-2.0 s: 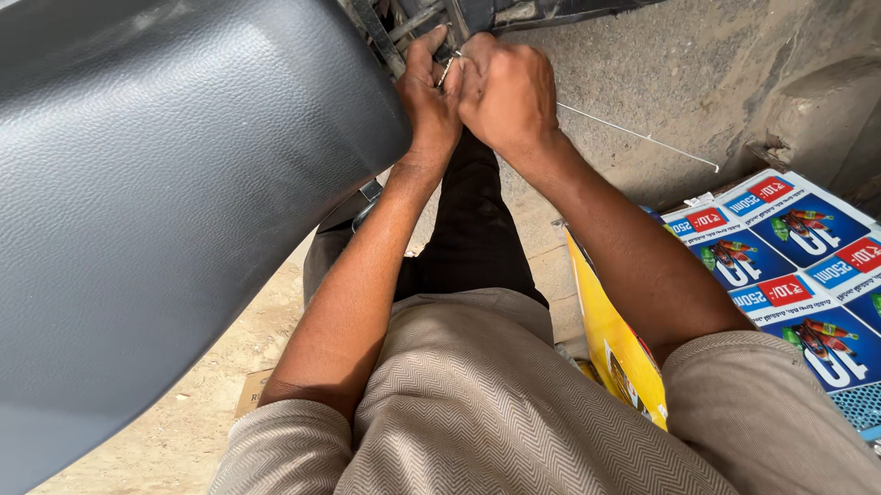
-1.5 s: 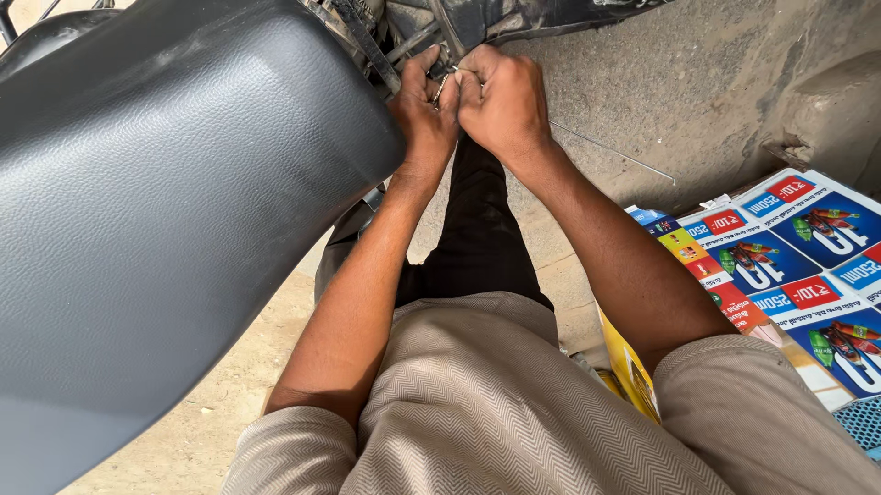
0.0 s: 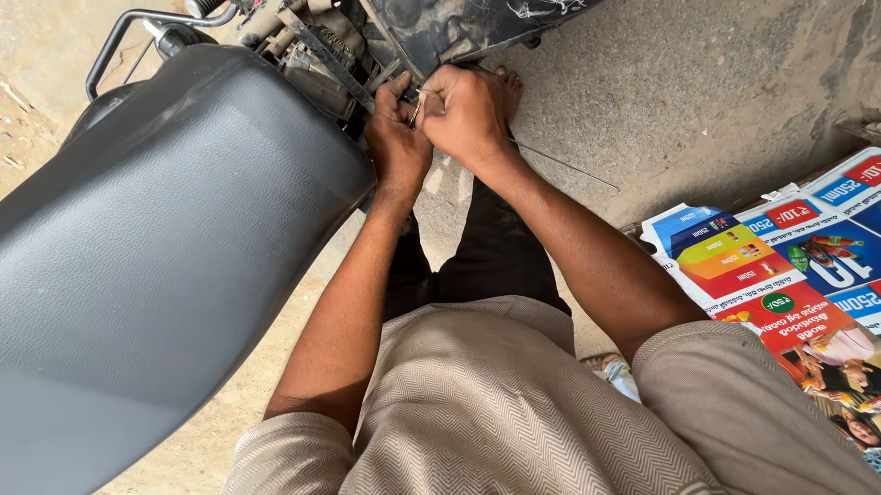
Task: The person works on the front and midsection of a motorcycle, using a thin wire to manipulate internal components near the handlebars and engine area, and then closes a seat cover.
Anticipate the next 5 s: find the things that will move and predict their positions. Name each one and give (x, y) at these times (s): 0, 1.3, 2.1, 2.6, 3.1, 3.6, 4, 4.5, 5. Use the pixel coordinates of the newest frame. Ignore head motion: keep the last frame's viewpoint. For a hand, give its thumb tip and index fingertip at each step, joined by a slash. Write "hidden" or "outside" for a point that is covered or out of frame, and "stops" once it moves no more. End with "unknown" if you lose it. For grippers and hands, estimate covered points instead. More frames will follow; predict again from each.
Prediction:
thin metal wire spoke: (520, 144) (484, 112) (522, 138) (480, 123) (557, 143) (567, 204) (591, 206) (589, 205) (603, 176)
small pick tool with pale handle: (417, 107) (410, 104) (416, 95) (399, 110) hidden hidden hidden hidden hidden
left hand: (428, 99)/(405, 73) (426, 99)/(405, 69) (426, 100)/(403, 68) (421, 99)/(399, 67) (410, 90)/(412, 81) (391, 72)/(391, 72) (387, 69)/(383, 65) (390, 66)/(381, 68) (403, 72)/(398, 73)
right hand: (434, 91)/(429, 100) (436, 82)/(441, 93) (435, 82)/(439, 96) (429, 90)/(432, 103) (497, 110)/(506, 116) (513, 165)/(517, 166) (531, 168)/(537, 171) (524, 168)/(528, 171) (582, 143)/(579, 148)

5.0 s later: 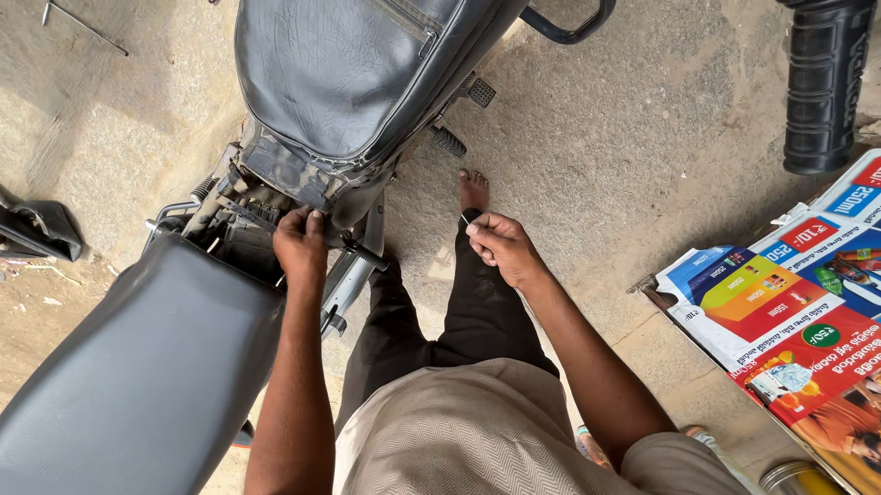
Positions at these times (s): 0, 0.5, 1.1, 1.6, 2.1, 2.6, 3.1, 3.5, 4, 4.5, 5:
thin metal wire spoke: (498, 252) (472, 246) (496, 245) (461, 283) (452, 300) (376, 248) (367, 278) (367, 252) (400, 315) (396, 266) (384, 253)
grey tank cover tie strap: (278, 191) (278, 191) (280, 181) (268, 186) (265, 184) (248, 188) (302, 213) (301, 206) hidden hidden hidden
left hand: (317, 213)/(317, 214) (306, 232)/(301, 221) (312, 222)/(302, 220) (305, 210)/(298, 218) (304, 218)/(292, 221) (239, 229)/(234, 224) (306, 225)/(312, 206) (305, 214)/(311, 198) (322, 217)/(314, 224) (313, 211)/(301, 206) (319, 215)/(310, 212)
right hand: (471, 230)/(472, 234) (435, 235)/(437, 239) (496, 168)/(487, 176) (443, 217)/(437, 227) (416, 246)/(415, 253) (332, 233)/(336, 224) (332, 265)/(331, 261) (343, 232)/(335, 225) (379, 325)/(366, 307) (350, 235)/(346, 233) (347, 227)/(342, 223)

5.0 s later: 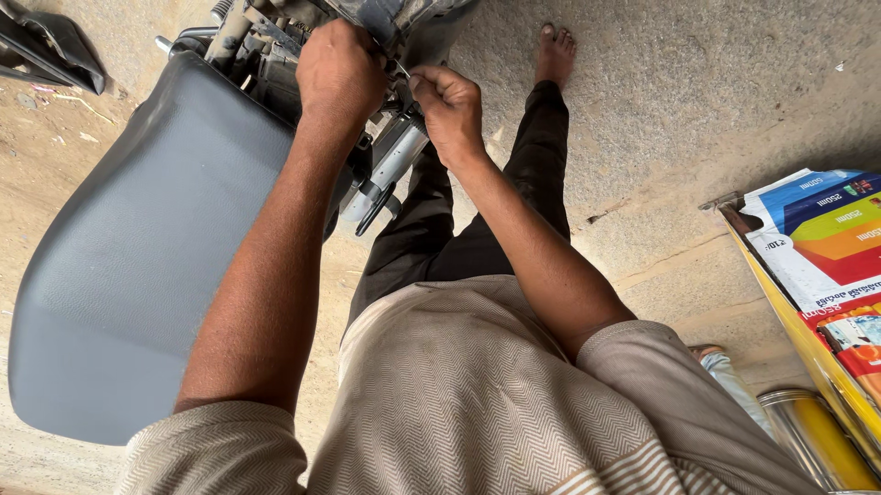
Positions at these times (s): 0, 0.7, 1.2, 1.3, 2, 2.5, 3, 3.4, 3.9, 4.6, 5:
thin metal wire spoke: (454, 124) (475, 126) (504, 147) (504, 169) (417, 160) (426, 152) (448, 170) (472, 136) (472, 122) (444, 125) (418, 136)
grey tank cover tie strap: hidden hidden hidden hidden hidden hidden (387, 87) outside (361, 33) (365, 47) outside
left hand: (377, 57)/(365, 52) (361, 56)/(370, 44) (372, 72)/(365, 78) (367, 76)/(356, 84) (375, 71)/(370, 78) (367, 77)/(371, 73) (378, 110)/(393, 113) (276, 19)/(273, 31) (367, 81)/(366, 56) (357, 95)/(356, 94) outside
right hand: (411, 81)/(405, 74) (405, 100)/(400, 99) (426, 134)/(426, 130) (438, 129)/(437, 121) (368, 64)/(382, 75) (374, 79)/(374, 91) (388, 181)/(391, 174) (420, 111)/(419, 84) (426, 85)/(422, 87) (420, 71)/(416, 85) (382, 89)/(384, 71)

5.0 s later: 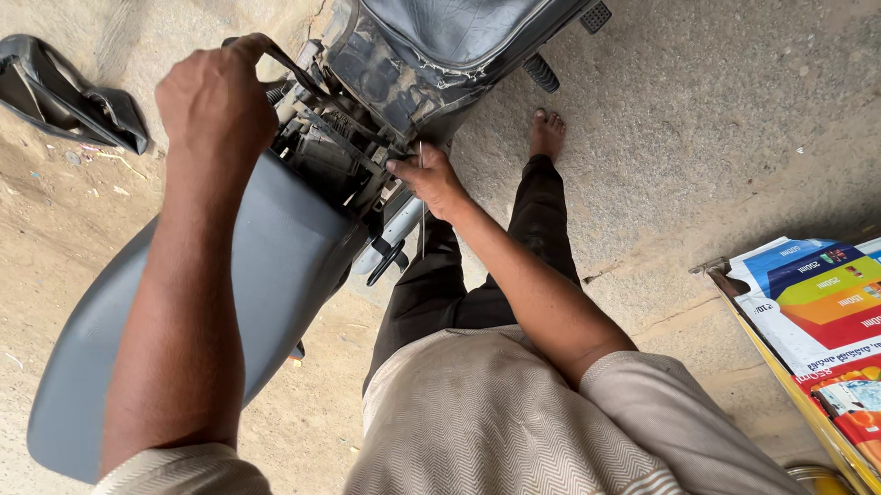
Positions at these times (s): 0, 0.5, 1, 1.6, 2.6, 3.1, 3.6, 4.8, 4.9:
thin metal wire spoke: (423, 203) (453, 192) (445, 177) (489, 226) (564, 251) (273, 430) (91, 271) (90, 322) (57, 339)
small pick tool with pale handle: hidden hidden hidden hidden (357, 380) outside (229, 478) hidden hidden
grey tank cover tie strap: (296, 71) (286, 40) (309, 94) (379, 111) hidden hidden hidden hidden hidden
left hand: (240, 86)/(241, 60) (366, 170)/(392, 136) (263, 96)/(248, 115) (400, 168)/(391, 128) (362, 389)/(347, 357) outside/(196, 492) (221, 475)/(227, 464) outside outside
right hand: (394, 165)/(396, 151) (409, 172)/(417, 178) (404, 162)/(407, 152) (439, 188)/(419, 179) (522, 206)/(523, 209) (267, 426)/(269, 422) (83, 267)/(129, 286) (84, 323)/(84, 300) (54, 335)/(50, 319)

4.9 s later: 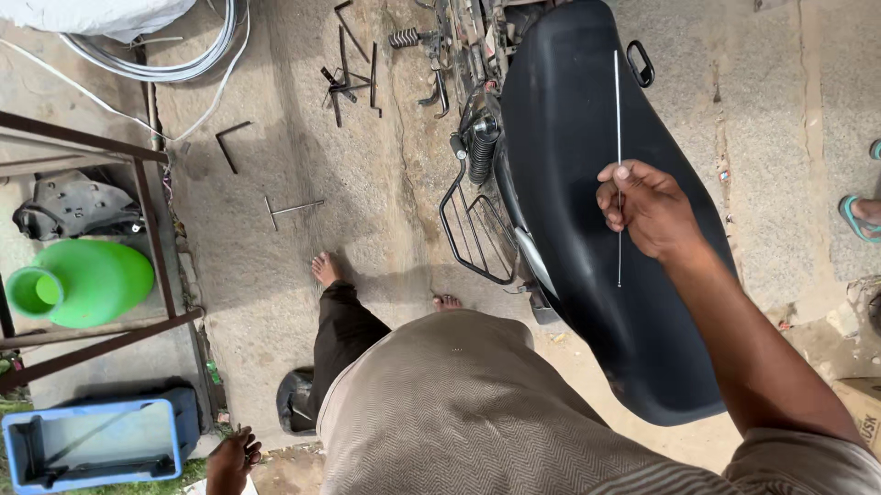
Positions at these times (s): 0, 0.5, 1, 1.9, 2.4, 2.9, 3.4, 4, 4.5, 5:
thin metal wire spoke: (619, 168) (519, 100) (482, 45) (481, 55) (490, 46) (482, 45) (481, 77) (483, 51) (487, 63) (459, 33)
small pick tool with pale handle: hidden outside (474, 24) (457, 4) outside (466, 2) (466, 3) (468, 1) outside outside
left hand: (249, 410)/(257, 412) (304, 14)/(306, 18) (471, 32)/(471, 31) (466, 17)/(471, 12) (484, 13)/(487, 16) (480, 18)/(482, 25) (482, 17)/(480, 26) (482, 13)/(486, 18) (480, 12)/(480, 22) (473, 15)/(484, 17)
right hand: (616, 166)/(599, 174) (511, 106)/(509, 87) (477, 49)/(474, 40) (477, 57)/(488, 46) (485, 43)/(499, 30) (484, 35)/(503, 19) (477, 46)/(488, 28) (488, 29)/(499, 22) (488, 30)/(495, 18) (477, 26)/(485, 20)

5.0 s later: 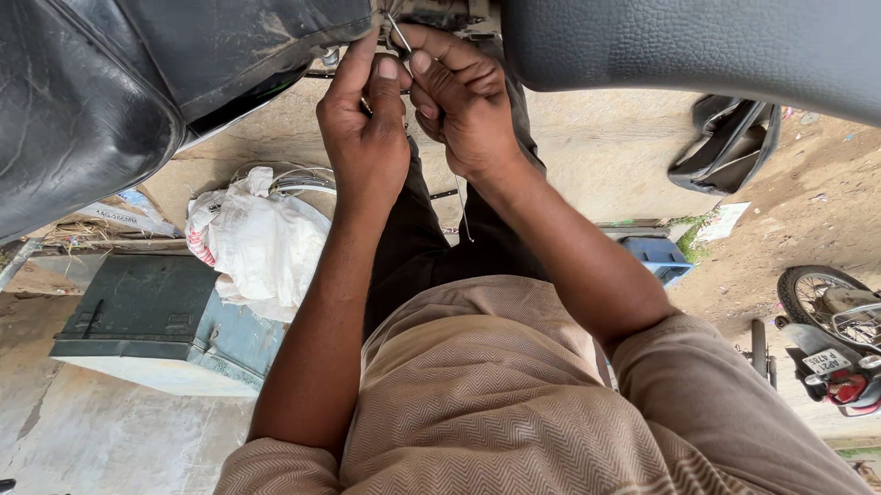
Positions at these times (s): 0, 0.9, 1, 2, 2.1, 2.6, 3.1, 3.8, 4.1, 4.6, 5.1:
thin metal wire spoke: (443, 124) (439, 118) (441, 124) (486, 114) (498, 116) (511, 110) (512, 131) (522, 130) (560, 108) (425, 148) (461, 108)
small pick tool with pale handle: (366, 106) (369, 128) (381, 138) (349, 122) (347, 119) (360, 84) (363, 24) (354, 1) (353, 6) (349, 7) (351, 26)
grey tank cover tie strap: (376, 12) (376, 12) (376, 12) (376, 12) (376, 12) hidden hidden hidden hidden outside outside
left hand: (392, 67)/(383, 21) (381, 90)/(379, 28) (379, 85)/(378, 14) (372, 70)/(362, 55) (373, 73)/(364, 47) (366, 27)/outside (343, 31)/outside (347, 24)/outside (345, 29)/outside (350, 26)/outside (352, 28)/outside
right hand: (416, 63)/(398, 35) (418, 49)/(405, 26) (422, 55)/(412, 25) (434, 61)/(420, 21) (432, 64)/(413, 24) (398, 97)/(380, 88) (426, 60)/(419, 34) (416, 61)/(403, 23) (400, 92)/(395, 32) (381, 71)/(378, 51) (401, 56)/(389, 24)

